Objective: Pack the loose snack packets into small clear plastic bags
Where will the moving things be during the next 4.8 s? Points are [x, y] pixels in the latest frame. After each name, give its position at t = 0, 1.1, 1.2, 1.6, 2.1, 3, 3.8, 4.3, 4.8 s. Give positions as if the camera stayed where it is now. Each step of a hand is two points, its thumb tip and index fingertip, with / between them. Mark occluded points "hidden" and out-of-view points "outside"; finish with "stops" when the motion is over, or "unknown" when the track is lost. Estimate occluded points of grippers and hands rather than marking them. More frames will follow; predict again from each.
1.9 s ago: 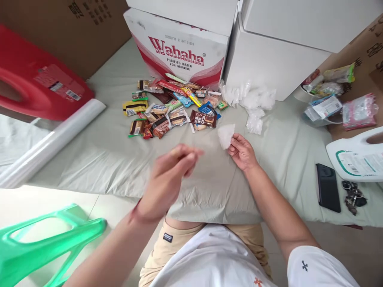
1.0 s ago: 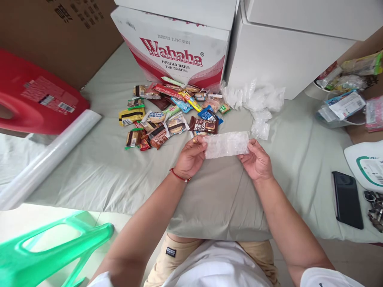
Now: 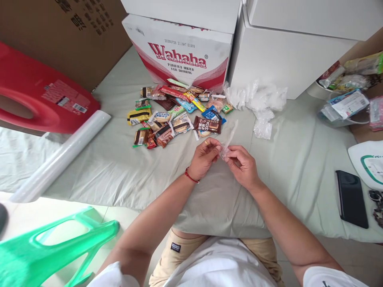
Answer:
clear plastic bag: [229, 143] [229, 141] [222, 146] [228, 160] [231, 157] [220, 154] [224, 154] [226, 148] [234, 148]
left hand: [222, 146]/[219, 147] [226, 151]/[214, 134] [219, 146]/[212, 136] [222, 148]/[225, 145] [222, 146]/[218, 150] [210, 137]/[218, 147] [205, 133]/[215, 144] [202, 129]/[204, 145] [190, 123]/[200, 137]
right hand: [227, 158]/[226, 159] [230, 152]/[233, 156] [226, 157]/[228, 160] [247, 145]/[236, 151] [245, 144]/[245, 149] [231, 150]/[231, 154] [239, 152]/[240, 154] [254, 148]/[255, 148] [275, 139]/[280, 141]

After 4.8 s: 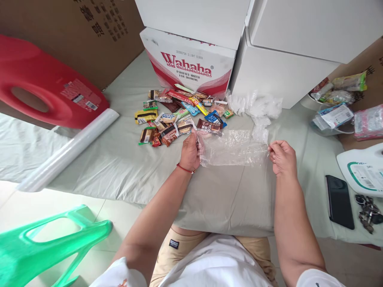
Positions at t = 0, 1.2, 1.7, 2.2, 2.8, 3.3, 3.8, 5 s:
clear plastic bag: [233, 149] [229, 190] [225, 179] [227, 176] [234, 176] [223, 173] [224, 180] [244, 196]
left hand: [195, 125]/[203, 138] [191, 186]/[189, 176] [207, 177]/[212, 193] [202, 200]/[190, 203] [232, 196]/[234, 197] [210, 184]/[204, 167] [204, 194]/[200, 169] [211, 193]/[212, 186]
right hand: [271, 143]/[275, 145] [259, 170]/[264, 169] [249, 163]/[254, 168] [251, 152]/[257, 154] [247, 153]/[249, 156] [251, 159]/[259, 148] [270, 181]/[267, 177] [179, 229]/[175, 208]

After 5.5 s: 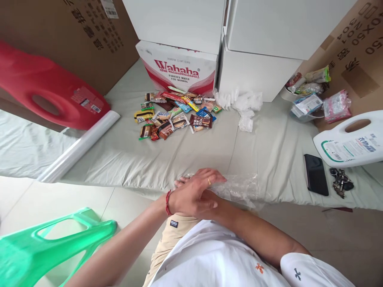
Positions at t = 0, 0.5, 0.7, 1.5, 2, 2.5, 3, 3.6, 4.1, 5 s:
clear plastic bag: [235, 189] [238, 189] [223, 163] [219, 158] [231, 172] [239, 172] [236, 171] [218, 164] [216, 167] [232, 167]
left hand: [221, 203]/[228, 181] [228, 186]/[220, 182] [207, 149]/[200, 147] [191, 132]/[188, 128] [216, 151]/[212, 149] [237, 188]/[236, 177] [221, 152]/[220, 155] [189, 138]/[185, 140] [187, 140]/[184, 134] [216, 165]/[223, 161]
right hand: [169, 191]/[165, 174] [175, 201]/[171, 186] [183, 204]/[175, 191] [183, 207]/[177, 194] [185, 209]/[179, 198] [186, 206]/[176, 192] [186, 209]/[181, 200] [183, 210]/[177, 198] [174, 213]/[171, 195] unknown

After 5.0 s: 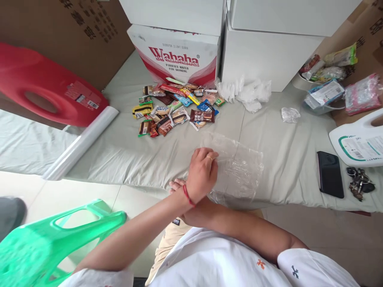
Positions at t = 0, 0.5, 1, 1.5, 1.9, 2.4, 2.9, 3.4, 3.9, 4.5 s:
clear plastic bag: [233, 167] [224, 166] [217, 163] [218, 166] [218, 162] [216, 167] [217, 169] [218, 170] [218, 170] [216, 168]
dark brown chocolate biscuit packet: [202, 116] [202, 116] [202, 116] [202, 116] [211, 111] [167, 113] [164, 124] [211, 153] [210, 157] [211, 158]
left hand: [216, 165]/[224, 160] [206, 144]/[206, 135] [200, 147]/[198, 136] [199, 149]/[195, 137] [199, 149]/[196, 136] [199, 149]/[196, 137] [198, 149]/[196, 137] [195, 148]/[196, 136] [196, 148]/[196, 136] [192, 146]/[191, 136]

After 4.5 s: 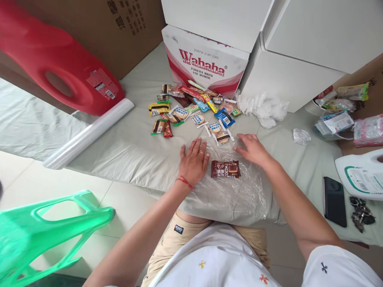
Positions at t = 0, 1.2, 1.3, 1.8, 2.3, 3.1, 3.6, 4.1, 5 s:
clear plastic bag: [229, 179] [227, 178] [226, 180] [226, 184] [228, 185] [230, 183] [231, 174] [221, 169] [231, 169]
left hand: [208, 154]/[207, 143] [205, 152]/[203, 138] [203, 157]/[203, 143] [192, 164]/[194, 156] [206, 176]/[219, 174] [215, 175]/[225, 176] [218, 178]/[234, 179] [201, 166]/[201, 145] [225, 167]/[227, 156]
right hand: [235, 148]/[236, 138] [240, 155]/[238, 150] [240, 156]/[237, 150] [242, 173]/[233, 177] [244, 179]/[232, 177] [239, 212]/[229, 208] [253, 175]/[247, 174] [240, 163]/[237, 166] [249, 183]/[246, 178]

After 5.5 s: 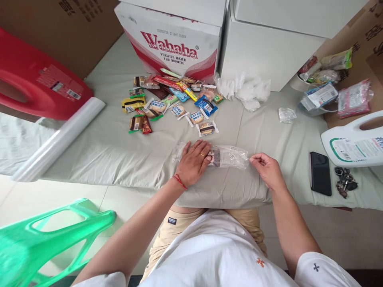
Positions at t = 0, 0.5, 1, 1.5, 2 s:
clear plastic bag: [215, 156] [216, 157] [212, 159] [205, 162] [192, 161]
dark brown chocolate biscuit packet: [209, 157] [211, 158] [211, 159] [205, 162] [196, 162]
left hand: [209, 157]/[213, 145] [211, 158]/[214, 145] [213, 161]/[216, 149] [211, 161]/[213, 153] [187, 163]/[184, 157]
right hand: [250, 158]/[251, 159] [253, 147]/[251, 148] [225, 154]/[231, 159] [206, 151]/[209, 155] [188, 169]/[191, 153]

